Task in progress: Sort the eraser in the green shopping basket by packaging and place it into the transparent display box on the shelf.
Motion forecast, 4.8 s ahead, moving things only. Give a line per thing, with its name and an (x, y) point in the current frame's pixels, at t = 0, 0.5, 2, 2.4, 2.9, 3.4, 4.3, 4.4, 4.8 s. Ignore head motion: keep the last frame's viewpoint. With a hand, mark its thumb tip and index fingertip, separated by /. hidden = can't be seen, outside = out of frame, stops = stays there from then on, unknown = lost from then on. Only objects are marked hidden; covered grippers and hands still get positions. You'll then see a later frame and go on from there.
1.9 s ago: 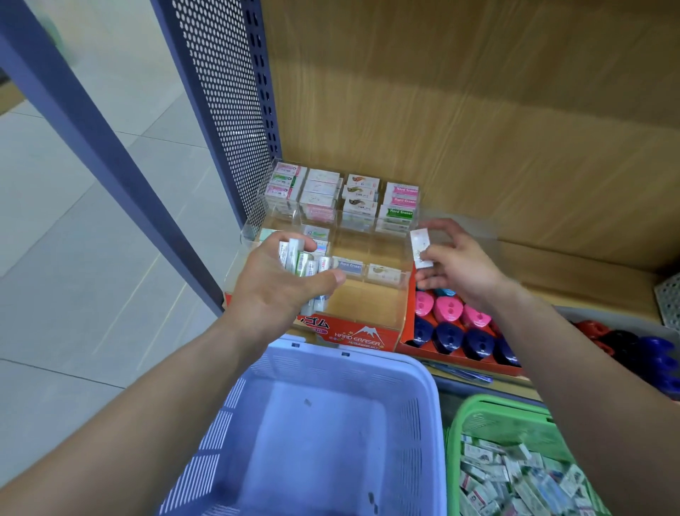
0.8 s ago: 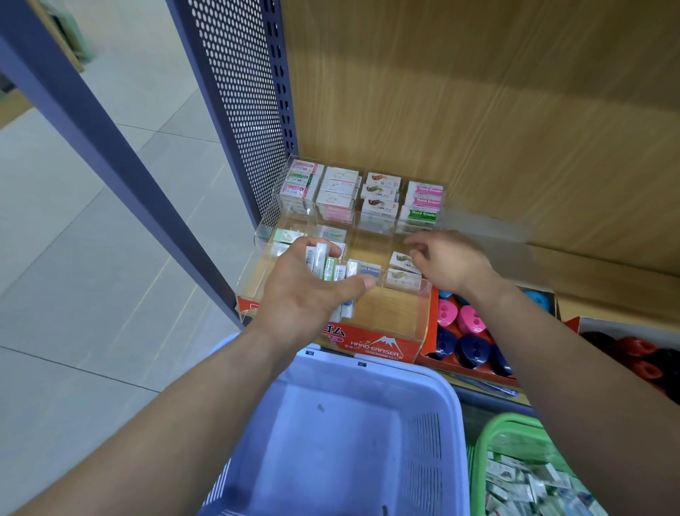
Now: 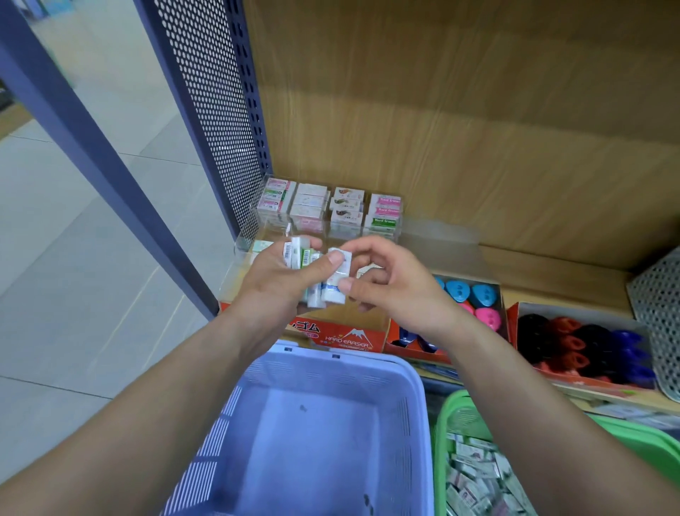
small stack of sleeved erasers: (306, 266) (300, 269) (256, 266) (246, 258) (227, 258) (246, 253) (270, 270) stops
white eraser with blue band: (338, 275) (352, 269) (330, 241) (299, 244) (302, 253) stops
eraser with bold blue label: hidden hidden hidden hidden hidden (290, 259) (337, 254) (335, 260) (332, 260)
left hand: (343, 258)/(327, 246) (337, 279)/(321, 253) (284, 277)/(268, 256) (273, 263)/(255, 243) (256, 260)/(241, 244) (276, 259)/(265, 238) (292, 286)/(287, 260) (291, 285)/(286, 261) (298, 283)/(289, 256)
right hand: (340, 281)/(339, 253) (362, 269)/(356, 257) (339, 235)/(337, 231) (308, 232)/(305, 231) (295, 239)/(287, 245) (291, 254)/(291, 244) (344, 247)/(340, 246) (341, 251)/(338, 252) (340, 255)/(334, 249)

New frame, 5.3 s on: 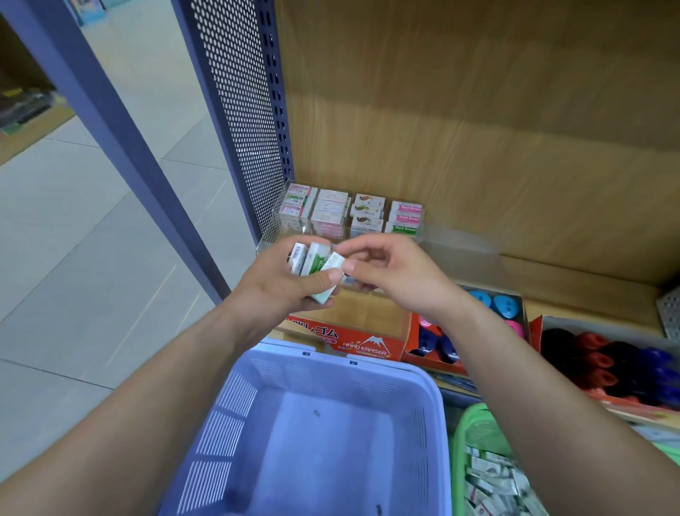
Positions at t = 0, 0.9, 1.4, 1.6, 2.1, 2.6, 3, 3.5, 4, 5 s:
small stack of sleeved erasers: (309, 261) (296, 264) (274, 269) (259, 271) (239, 263) (248, 263) (249, 262) hidden hidden hidden
pale green and white eraser: (328, 277) (401, 238) (373, 249) (316, 245) (284, 236) (286, 241) (291, 242) stops
eraser with dark green label: hidden hidden hidden hidden hidden hidden hidden (275, 257) (384, 278) (353, 251)
white and blue eraser with barcode: hidden hidden hidden hidden hidden hidden hidden (256, 260) (286, 277) (298, 279)
left hand: (338, 278)/(332, 252) (315, 275)/(310, 259) (291, 279)/(288, 264) (271, 285)/(271, 266) (252, 277)/(252, 255) (260, 279)/(261, 254) (264, 278)/(260, 252) (280, 277)/(279, 259) (307, 288)/(305, 274) (306, 295)/(314, 270)
right hand: (344, 264)/(334, 253) (413, 243)/(411, 234) (386, 245)/(382, 239) (326, 242)/(326, 238) (295, 229)/(290, 231) (296, 239)/(285, 233) (293, 248)/(285, 234) (290, 244)/(279, 239) (381, 263)/(370, 260) (361, 244)/(361, 243)

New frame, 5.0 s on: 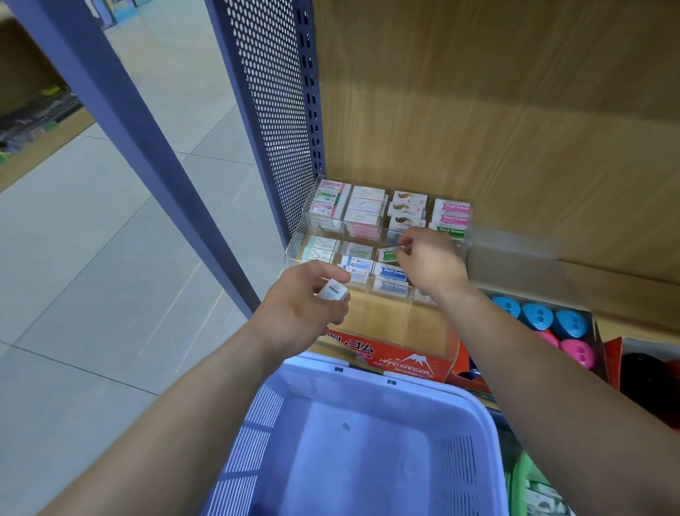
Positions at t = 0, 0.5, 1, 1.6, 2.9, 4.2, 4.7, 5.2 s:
white and blue eraser with barcode: (334, 290) (335, 287) (334, 286) (355, 282) (397, 253) (394, 267) stops
left hand: (342, 309)/(351, 280) (341, 308)/(354, 271) (343, 309)/(352, 270) (364, 299)/(365, 276) (334, 302)/(328, 275) (501, 446)/(489, 406) outside/(556, 505) outside/(552, 502)
right hand: (400, 247)/(400, 246) (401, 256)/(393, 243) (398, 263)/(389, 252) (397, 269)/(385, 260) (406, 247)/(410, 246) (599, 420)/(594, 402) outside outside

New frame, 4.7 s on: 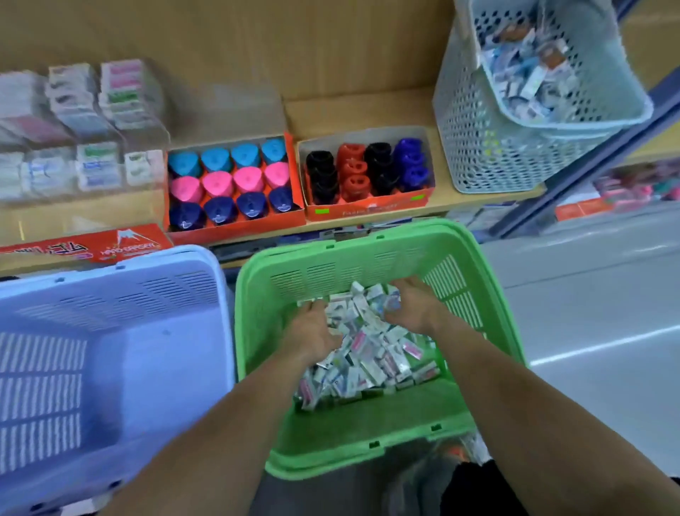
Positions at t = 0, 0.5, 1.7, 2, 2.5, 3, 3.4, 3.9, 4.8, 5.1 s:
handful of assorted erasers: hidden (360, 308) (363, 307) (368, 295) (367, 306) (318, 326) (317, 319) (307, 306) (247, 290) (105, 278)
pale lavender eraser: hidden hidden hidden hidden hidden hidden (354, 306) (353, 295) (316, 292) (219, 262)
left hand: (343, 338)/(324, 301) (357, 330)/(343, 303) (361, 323)/(349, 305) (371, 287)/(358, 292) (382, 304)/(375, 284) (327, 311)/(319, 293) (334, 306)/(321, 289) (332, 291)/(313, 274) (282, 278)/(258, 253) (156, 269)/(119, 237)
right hand: (379, 315)/(393, 281) (370, 327)/(389, 294) (370, 313)/(384, 300) (379, 286)/(390, 270) (373, 306)/(381, 283) (315, 326)/(323, 289) (323, 321)/(327, 286) (330, 317)/(327, 290) (320, 279)/(310, 271) (241, 266)/(220, 235)

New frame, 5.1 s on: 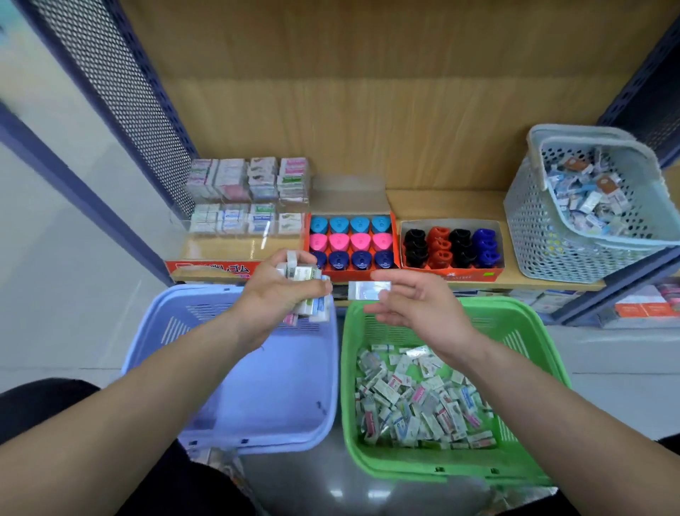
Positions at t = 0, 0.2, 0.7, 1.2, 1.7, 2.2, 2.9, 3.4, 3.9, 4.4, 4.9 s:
handful of assorted erasers: (305, 288) (243, 278) (165, 242) (154, 220) (154, 217) (159, 214) (176, 225) (181, 231) (183, 220) (193, 217) (194, 220)
pale lavender eraser: (369, 290) (326, 275) (249, 216) (223, 191) (224, 204) stops
white eraser with blue label: hidden hidden hidden hidden hidden (185, 221) (270, 207) (253, 211) (246, 209) (237, 207) (227, 204)
white eraser with faint print: hidden hidden hidden hidden hidden hidden hidden hidden hidden (217, 220) (238, 216)
left hand: (334, 288)/(317, 266) (269, 276)/(255, 257) (191, 240)/(171, 224) (177, 217)/(157, 203) (176, 213)/(157, 200) (189, 203)/(169, 196) (204, 231)/(189, 215) (206, 234)/(190, 221) (210, 211)/(194, 206) (223, 211)/(209, 200) (221, 220)/(208, 207)
right hand: (381, 295)/(371, 274) (336, 280)/(326, 264) (255, 221)/(253, 209) (226, 190)/(230, 197) (226, 203)/(227, 203) (181, 236)/(178, 202) (276, 203)/(274, 198) (256, 206)/(253, 205) (220, 218)/(213, 209) (222, 234)/(224, 208) (240, 215)/(236, 200)

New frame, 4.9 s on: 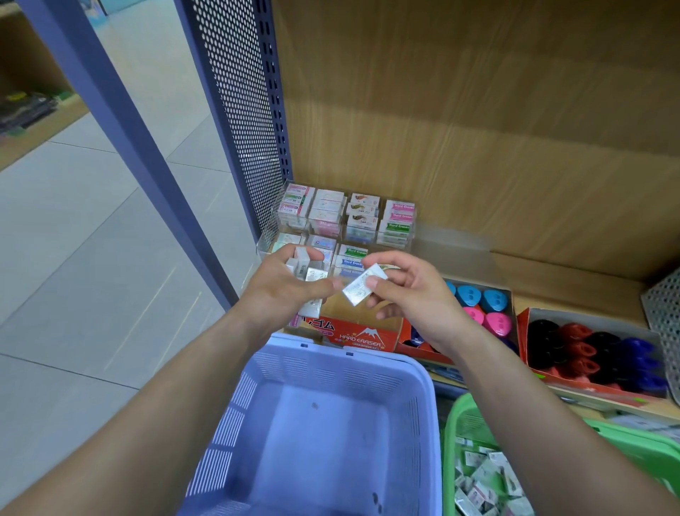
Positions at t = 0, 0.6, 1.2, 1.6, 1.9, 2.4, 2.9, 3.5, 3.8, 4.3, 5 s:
handful of assorted erasers: (308, 277) (306, 280) (287, 283) (252, 271) (245, 265) (254, 259) (300, 269) (269, 276) (250, 271) (256, 266) (301, 261)
white eraser with faint print: (364, 284) (358, 275) (352, 270) (297, 244) (278, 245) (283, 244) (283, 244) (283, 244) (283, 244) hidden hidden
white eraser with pale green print: hidden hidden hidden hidden hidden hidden (324, 285) (328, 263) (302, 240) (281, 246) (275, 234)
left hand: (342, 284)/(324, 262) (341, 288)/(326, 266) (321, 293)/(305, 272) (287, 283)/(268, 265) (275, 273)/(258, 256) (285, 259)/(268, 242) (333, 273)/(327, 247) (283, 302)/(290, 271) (258, 292)/(268, 262) (259, 288)/(269, 261) (316, 286)/(319, 255)
right hand: (366, 283)/(362, 261) (368, 292)/(360, 263) (355, 281)/(354, 263) (303, 248)/(304, 238) (277, 239)/(278, 237) (291, 234)/(284, 232) (325, 300)/(331, 265) (341, 261)/(343, 254) (308, 251)/(307, 236) (289, 237)/(288, 242) (299, 249)/(300, 240)

